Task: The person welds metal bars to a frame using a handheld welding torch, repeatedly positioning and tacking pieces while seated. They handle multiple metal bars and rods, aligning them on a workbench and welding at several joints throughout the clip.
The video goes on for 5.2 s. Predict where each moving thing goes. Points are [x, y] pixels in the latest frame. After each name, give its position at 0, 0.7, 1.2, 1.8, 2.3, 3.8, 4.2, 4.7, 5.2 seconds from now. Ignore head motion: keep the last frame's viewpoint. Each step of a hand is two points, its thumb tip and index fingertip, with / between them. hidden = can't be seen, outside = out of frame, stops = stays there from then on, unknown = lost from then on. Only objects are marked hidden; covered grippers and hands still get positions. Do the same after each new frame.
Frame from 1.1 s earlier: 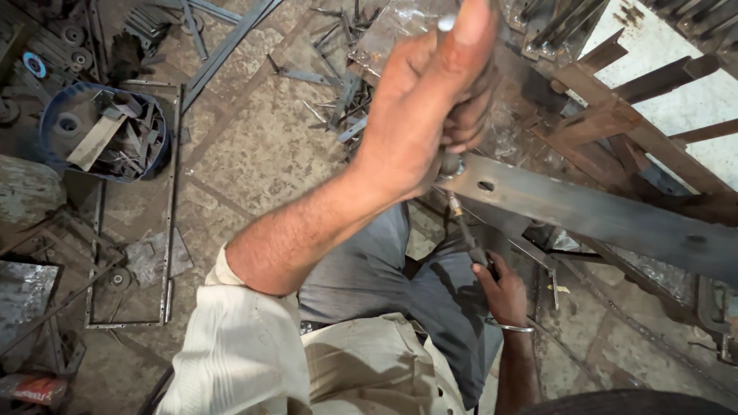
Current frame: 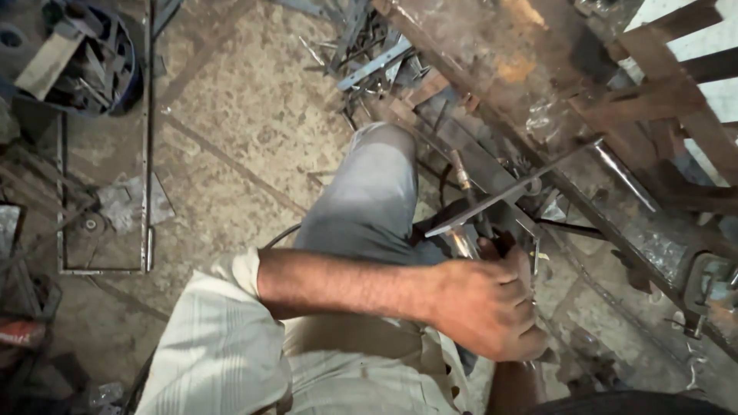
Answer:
flat steel bar with two end rods: [514, 187] [505, 174] [534, 144] [558, 159] [551, 152] [551, 146] [549, 143] stops
handheld welding torch: [476, 210] [467, 205] [465, 222] [501, 171] [500, 149] [505, 141] [500, 139] stops
left hand: [527, 336]/[517, 326] [547, 315]/[505, 290] [545, 4]/[536, 4] [523, 37]/[541, 3] [534, 25]/[522, 9] [533, 20]/[507, 9] [535, 22]/[506, 7] [526, 18]/[513, 1] [530, 18]/outside
right hand: [483, 256]/[486, 239] [475, 239]/[484, 227] [470, 247]/[485, 233] [505, 202]/[510, 206] [506, 172]/[507, 175] [510, 167]/[512, 185] [505, 169]/[510, 178] [503, 168]/[503, 184] [501, 176]/[500, 174]

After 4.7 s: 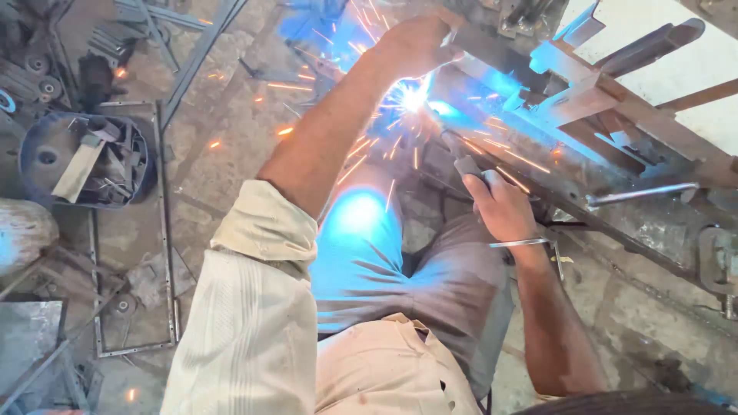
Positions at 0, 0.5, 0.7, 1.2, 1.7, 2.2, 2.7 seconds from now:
left hand: [458, 54]/[445, 43] [462, 54]/[451, 33] [461, 54]/[451, 37] [460, 52]/[461, 23] [460, 53]/[463, 23] [458, 55]/[443, 46] [456, 52]/[443, 32]

